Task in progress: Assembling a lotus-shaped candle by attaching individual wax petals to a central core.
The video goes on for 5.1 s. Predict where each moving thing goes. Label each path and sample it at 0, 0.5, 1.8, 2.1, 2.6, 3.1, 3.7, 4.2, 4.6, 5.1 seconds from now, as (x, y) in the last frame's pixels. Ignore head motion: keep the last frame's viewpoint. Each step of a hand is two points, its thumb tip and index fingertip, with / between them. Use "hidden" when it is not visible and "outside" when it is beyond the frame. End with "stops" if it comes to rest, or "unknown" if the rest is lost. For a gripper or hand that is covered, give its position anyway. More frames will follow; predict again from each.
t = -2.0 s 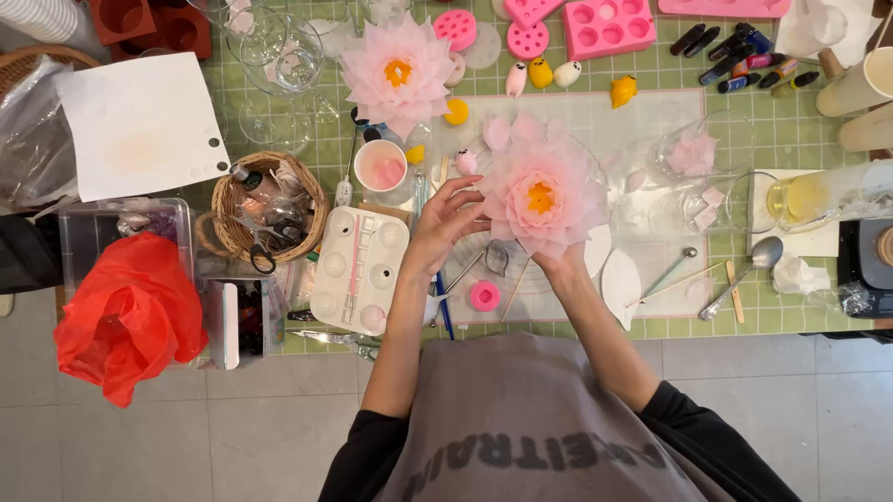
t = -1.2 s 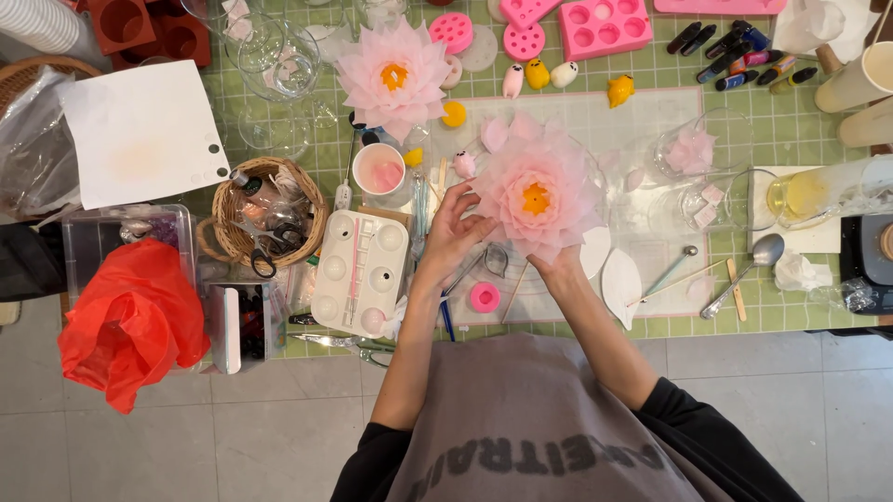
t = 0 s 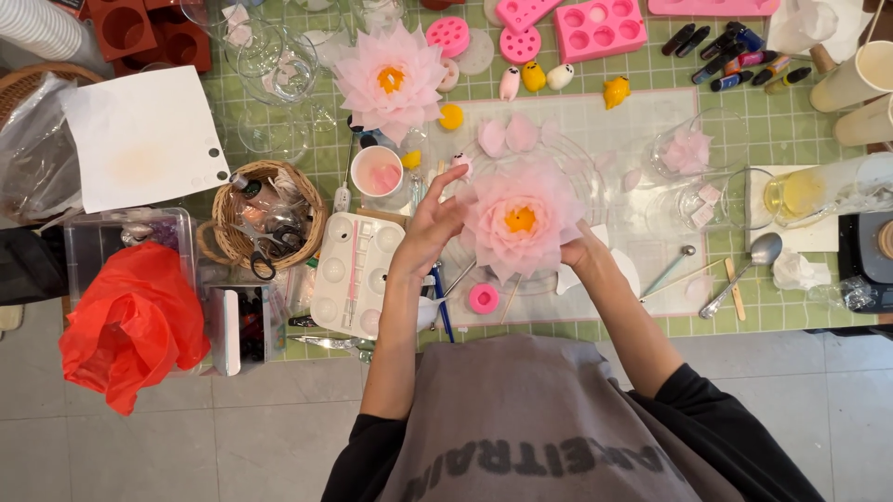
pink wax lotus flower: (520, 218) (515, 230) (568, 190) (564, 180) (685, 240) (724, 256) (884, 293) (873, 276) outside outside
pale pink wax petal: hidden hidden hidden hidden hidden hidden hidden hidden (695, 212) outside
left hand: (467, 212)/(464, 169) (491, 223)/(476, 165) (594, 236)/(561, 167) (594, 231)/(582, 170) (667, 298)/(729, 272) (676, 256)/(703, 205) (582, 260)/(587, 251) (617, 249)/(613, 243) (662, 229)/(668, 215) outside
right hand: (541, 184)/(509, 188) (524, 206)/(493, 208) (591, 195)/(563, 170) (572, 195)/(554, 175) (672, 226)/(635, 199) (753, 253)/(693, 218) outside/(849, 253) outside/(852, 234) outside outside

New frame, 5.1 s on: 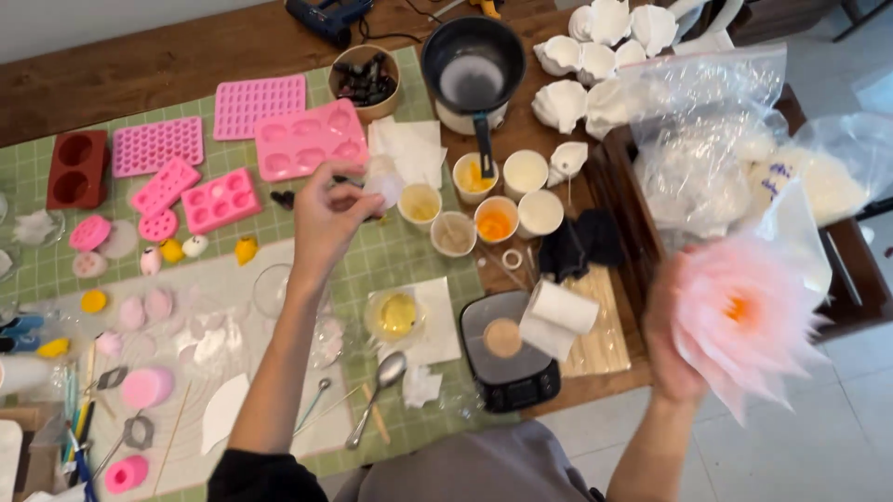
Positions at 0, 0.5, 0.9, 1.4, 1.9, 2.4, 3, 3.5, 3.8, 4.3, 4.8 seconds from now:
pink wax lotus flower: (742, 315) (779, 304) (737, 262) (726, 253) (663, 247) (660, 223) (619, 153) (597, 153) (611, 159) (625, 166) (650, 165)
pale pink wax petal: (382, 181) (451, 116) (467, 110) (466, 118) (465, 116) (466, 117) (454, 103) (538, 51) (644, 136) (637, 166) hidden
left hand: (378, 199)/(365, 176) (447, 117)/(452, 101) (466, 108)/(470, 100) (464, 116)/(468, 110) (462, 115)/(466, 109) (461, 114)/(466, 111) (452, 99)/(455, 88) (515, 55)/(515, 23) (632, 145)/(652, 103) (623, 176)/(645, 141) (653, 201)/(678, 170)
right hand: (740, 285)/(710, 263) (775, 278)/(751, 243) (731, 239)/(707, 209) (733, 237)/(696, 209) (658, 231)/(624, 222) (693, 201)/(636, 197) (667, 150)/(614, 125) (648, 156)/(601, 121) (670, 172)/(600, 129) (656, 194)/(605, 142) (636, 212)/(603, 160)

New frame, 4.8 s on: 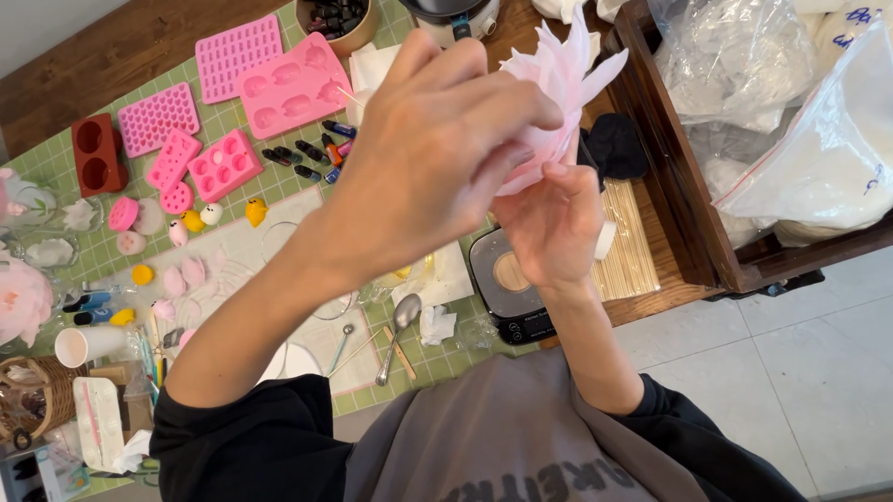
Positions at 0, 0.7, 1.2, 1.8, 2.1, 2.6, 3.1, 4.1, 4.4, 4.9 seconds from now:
left hand: (535, 159)/(544, 120) (535, 165)/(546, 133) (530, 173)/(521, 143) (545, 163)/(540, 133) (536, 182)/(538, 137) (517, 167)/(520, 126) (522, 174)/(510, 147) (517, 188)/(522, 159) (510, 186)/(507, 163) (524, 171)/(518, 154)
right hand: (561, 161)/(529, 97) (591, 148)/(534, 95) (593, 144)/(533, 92) (592, 155)/(538, 98) (591, 156)/(528, 107) (598, 141)/(512, 104) (599, 144)/(512, 105) (604, 140)/(511, 100) (597, 140)/(508, 102) (586, 135)/(507, 97)

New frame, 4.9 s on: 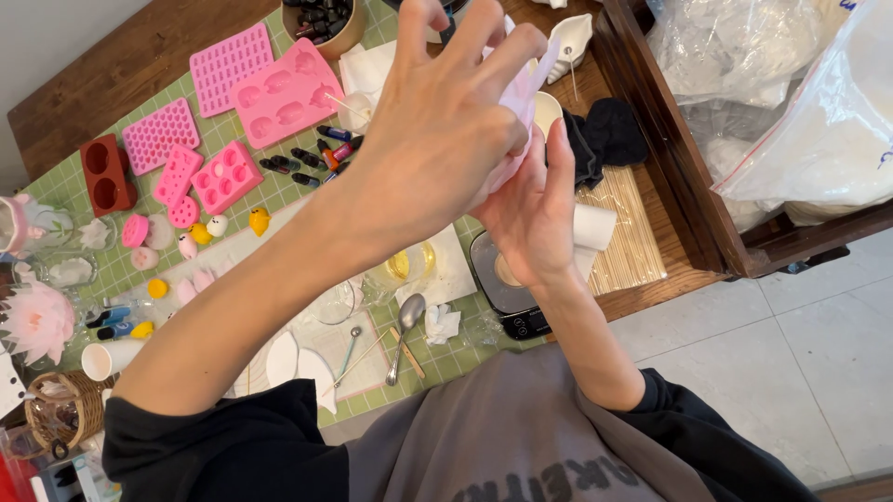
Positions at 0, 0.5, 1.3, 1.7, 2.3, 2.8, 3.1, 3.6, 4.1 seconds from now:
pink wax lotus flower: (519, 103) (523, 98) (523, 107) (530, 104) (525, 106) (547, 99) (559, 99) (543, 96) (546, 101)
left hand: (504, 165)/(496, 149) (518, 158)/(503, 147) (510, 144)/(530, 76) (513, 144)/(518, 98) (495, 150)/(515, 81) (531, 158)/(530, 71) (543, 156)/(543, 71) (527, 152)/(530, 70) (529, 159)/(538, 73)
right hand: (566, 124)/(487, 91) (569, 124)/(498, 91) (573, 129)/(513, 85) (572, 127)/(513, 83) (568, 129)/(516, 79) (592, 149)/(539, 94) (606, 154)/(546, 95) (574, 139)/(520, 95) (584, 142)/(522, 99)

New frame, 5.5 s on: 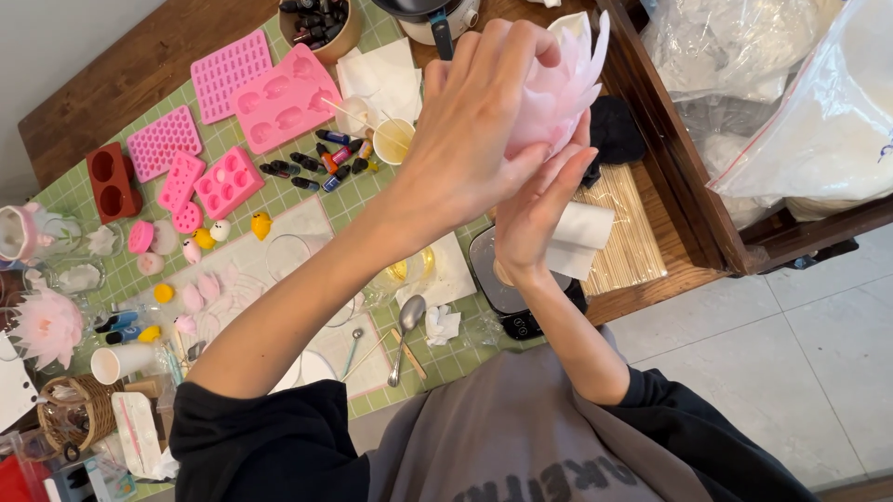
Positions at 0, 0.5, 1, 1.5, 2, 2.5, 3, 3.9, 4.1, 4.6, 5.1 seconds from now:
pink wax lotus flower: (561, 92) (575, 89) (591, 102) (570, 90) (567, 86) (557, 83) (520, 104) (499, 118) (500, 117) (508, 111) (515, 102)
left hand: (546, 148)/(546, 62) (554, 149)/(563, 56) (586, 172)/(592, 60) (548, 147)/(574, 40) (553, 135)/(582, 23) (536, 140)/(570, 23) (534, 145)/(527, 31) (510, 180)/(489, 169) (499, 176)/(479, 163) (506, 198)/(505, 168) (508, 201)/(499, 164)
right hand: (596, 156)/(577, 94) (603, 170)/(585, 106) (609, 173)/(563, 111) (597, 164)/(577, 101) (589, 158)/(560, 97) (574, 158)/(552, 98) (553, 144)/(501, 108) (532, 165)/(493, 138) (534, 159)/(485, 130) (541, 148)/(518, 110) (554, 133)/(500, 102)

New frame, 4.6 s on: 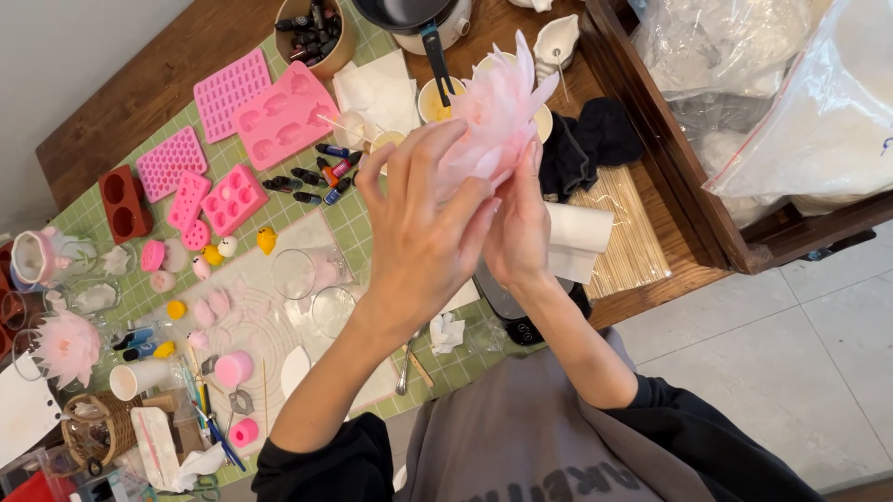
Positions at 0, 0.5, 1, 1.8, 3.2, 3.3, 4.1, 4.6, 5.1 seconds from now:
pink wax lotus flower: (491, 117) (497, 109) (502, 111) (656, 90) (576, 181) (582, 185) (601, 184) (566, 192) (509, 165)
torn piece of white tissue: hidden hidden hidden hidden hidden hidden (520, 276) (461, 293) (483, 226)
left hand: (492, 204)/(488, 175) (492, 207)/(481, 171) (506, 226)/(504, 194) (458, 249)/(458, 239) (572, 258)/(559, 246) (572, 257)/(565, 246) (501, 264)/(502, 269) (449, 263)/(448, 270) (455, 240)/(451, 219)
right hand: (528, 152)/(505, 114) (540, 137)/(484, 108) (581, 139)/(498, 99) (737, 120)/(670, 62) (643, 180)/(571, 165) (645, 185)/(576, 167) (668, 185)/(596, 161) (632, 181)/(565, 171) (575, 167)/(517, 141)

